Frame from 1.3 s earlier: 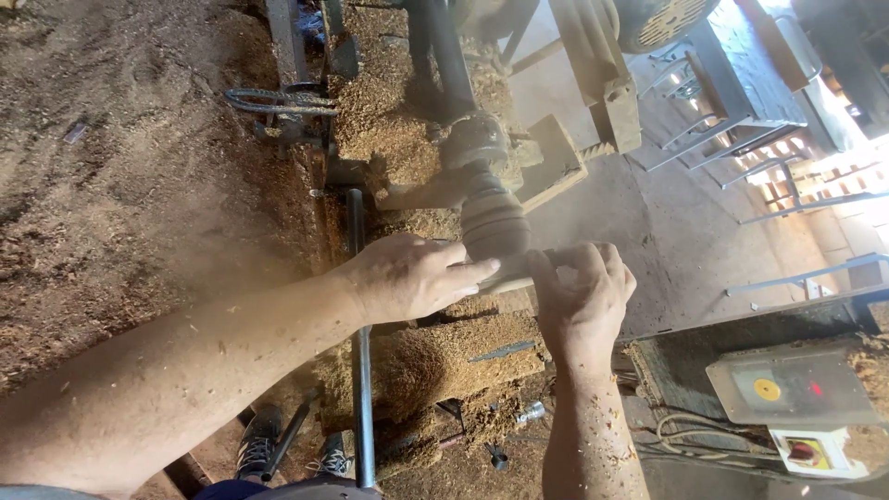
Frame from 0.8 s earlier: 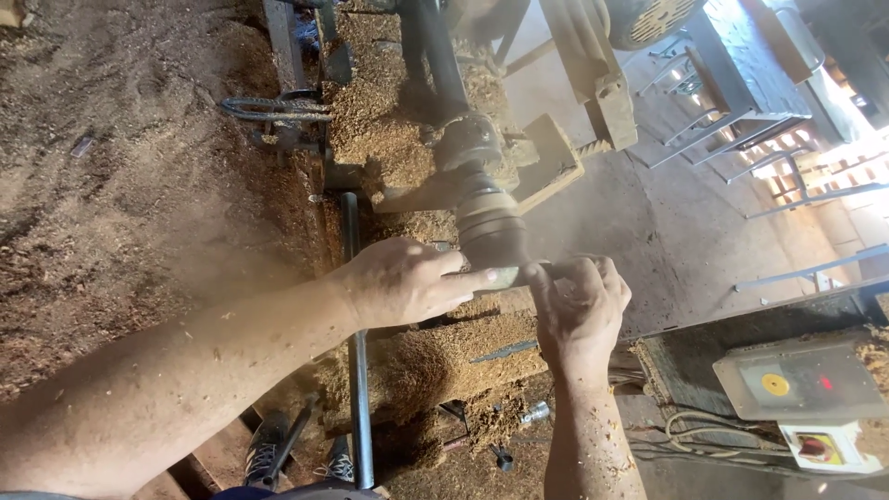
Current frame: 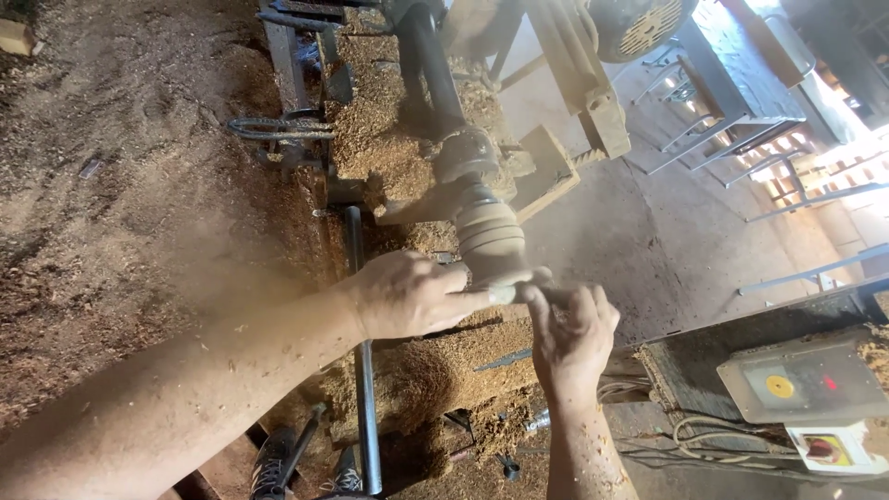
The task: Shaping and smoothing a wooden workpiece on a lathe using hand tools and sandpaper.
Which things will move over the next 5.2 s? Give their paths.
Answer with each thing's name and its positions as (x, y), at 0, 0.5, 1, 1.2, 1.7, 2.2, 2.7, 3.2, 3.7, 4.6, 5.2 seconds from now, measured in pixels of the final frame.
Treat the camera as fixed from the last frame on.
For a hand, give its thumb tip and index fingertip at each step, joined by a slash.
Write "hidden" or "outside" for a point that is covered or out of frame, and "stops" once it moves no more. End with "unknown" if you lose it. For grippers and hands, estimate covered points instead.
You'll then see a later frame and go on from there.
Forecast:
folded strip of sandpaper: (504, 290) (506, 283) (503, 283) (502, 282) (505, 288) (500, 279) (497, 282) (520, 309) (536, 288) (534, 295) (541, 346)
left hand: (473, 308)/(502, 299) (469, 304)/(500, 292) (467, 299)/(495, 281) (468, 297)/(498, 283) (465, 296)/(500, 294) (464, 294)/(491, 282) (468, 293)/(498, 286) (480, 320)/(513, 316) (473, 302)/(507, 296) (475, 301)/(499, 300) (499, 456)/(523, 417)
right hand: (533, 289)/(543, 299) (528, 268)/(549, 270) (532, 261)/(536, 266) (531, 261)/(534, 266) (525, 279)/(533, 280) (523, 265)/(528, 272) (520, 272)/(532, 278) (551, 305)/(549, 296) (522, 290)/(517, 305) (517, 286)/(503, 303) (545, 346)/(531, 341)

